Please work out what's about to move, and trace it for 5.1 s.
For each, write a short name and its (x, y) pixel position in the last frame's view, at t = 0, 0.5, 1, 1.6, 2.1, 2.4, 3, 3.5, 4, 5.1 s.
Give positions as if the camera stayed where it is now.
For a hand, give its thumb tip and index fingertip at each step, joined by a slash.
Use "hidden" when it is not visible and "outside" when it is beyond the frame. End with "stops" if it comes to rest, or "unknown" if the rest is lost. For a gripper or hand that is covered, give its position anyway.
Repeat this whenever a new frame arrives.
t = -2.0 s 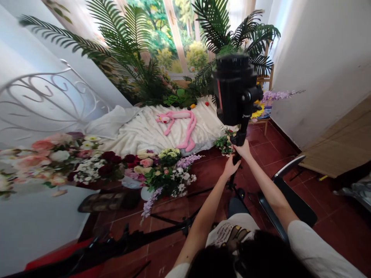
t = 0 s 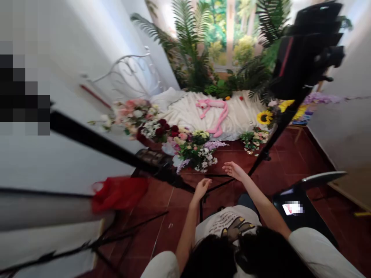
black LED studio light on stand: (303, 91) hidden hidden hidden hidden hidden hidden hidden hidden (295, 94)
black dome reflector lamp on stand: (145, 164) (154, 156) (156, 157) (157, 160) (158, 159) (141, 140) (114, 116) (116, 121) (112, 125) (170, 175)
left hand: (212, 179)/(212, 181) (178, 188)/(175, 187) (177, 180)/(173, 179) (178, 181)/(172, 180) (177, 185)/(171, 179) (173, 177)/(166, 173) (165, 163)/(168, 171) (164, 163)/(167, 171) (170, 176)/(164, 178) (276, 145)/(271, 147)
right hand: (228, 164)/(225, 165) (169, 166)/(172, 167) (173, 170)/(170, 169) (182, 171)/(173, 170) (160, 183)/(163, 180) (137, 173)/(145, 174) (175, 169)/(169, 168) (168, 167)/(172, 173) unknown

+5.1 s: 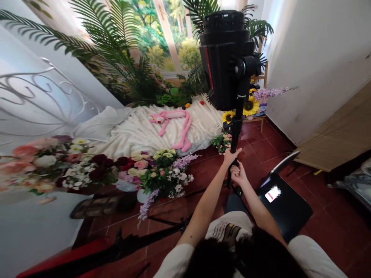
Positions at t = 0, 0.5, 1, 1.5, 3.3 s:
black LED studio light on stand: (241, 99) (240, 102) (239, 105) (234, 130) (232, 128)
right hand: (236, 162)/(240, 169) (235, 166)/(242, 166) (227, 128)/(232, 120) (227, 151)/(231, 143) (183, 188)/(181, 190)

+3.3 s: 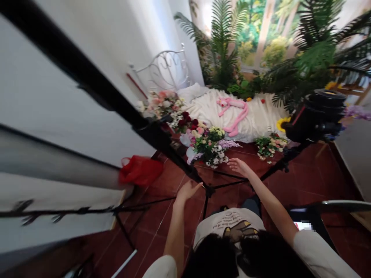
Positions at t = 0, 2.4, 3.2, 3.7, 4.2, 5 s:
black dome reflector lamp on stand: (136, 120) (165, 147) (162, 150) (229, 153) stops
right hand: (233, 160)/(230, 160) (187, 169)/(184, 162) unknown

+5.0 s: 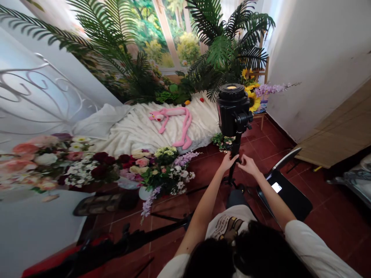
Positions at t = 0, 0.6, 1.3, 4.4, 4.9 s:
black LED studio light on stand: (238, 127) (238, 121) (243, 91) hidden hidden
black dome reflector lamp on stand: (104, 251) (104, 251) (104, 251) outside outside
left hand: (238, 155)/(236, 153) (237, 157)/(236, 150) (241, 141)/(239, 146) (132, 250)/(123, 246) (134, 248)/(124, 244)
right hand: (238, 163)/(242, 162) (230, 146)/(231, 146) (241, 152)/(246, 153) unknown

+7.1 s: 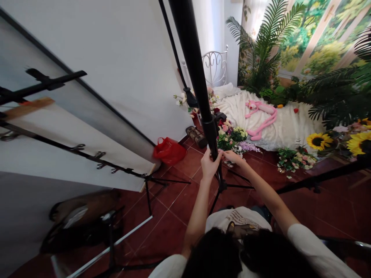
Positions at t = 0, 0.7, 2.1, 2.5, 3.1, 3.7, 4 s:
black LED studio light on stand: hidden outside outside outside (346, 160) (354, 160) (351, 160)
black dome reflector lamp on stand: (205, 108) (222, 159) stops
left hand: (221, 153)/(217, 152) (280, 176)/(276, 179) (330, 180)/(323, 178) (327, 184)/(321, 181) (319, 186)/(319, 180) (321, 186)/(317, 182) (323, 187)/(317, 184)
right hand: (222, 152)/(223, 161) (289, 192)/(286, 196) (342, 174)/(365, 171) (339, 157)/(345, 155) (317, 171)/(323, 168) (323, 180)/(331, 178) (322, 192)/(320, 194)

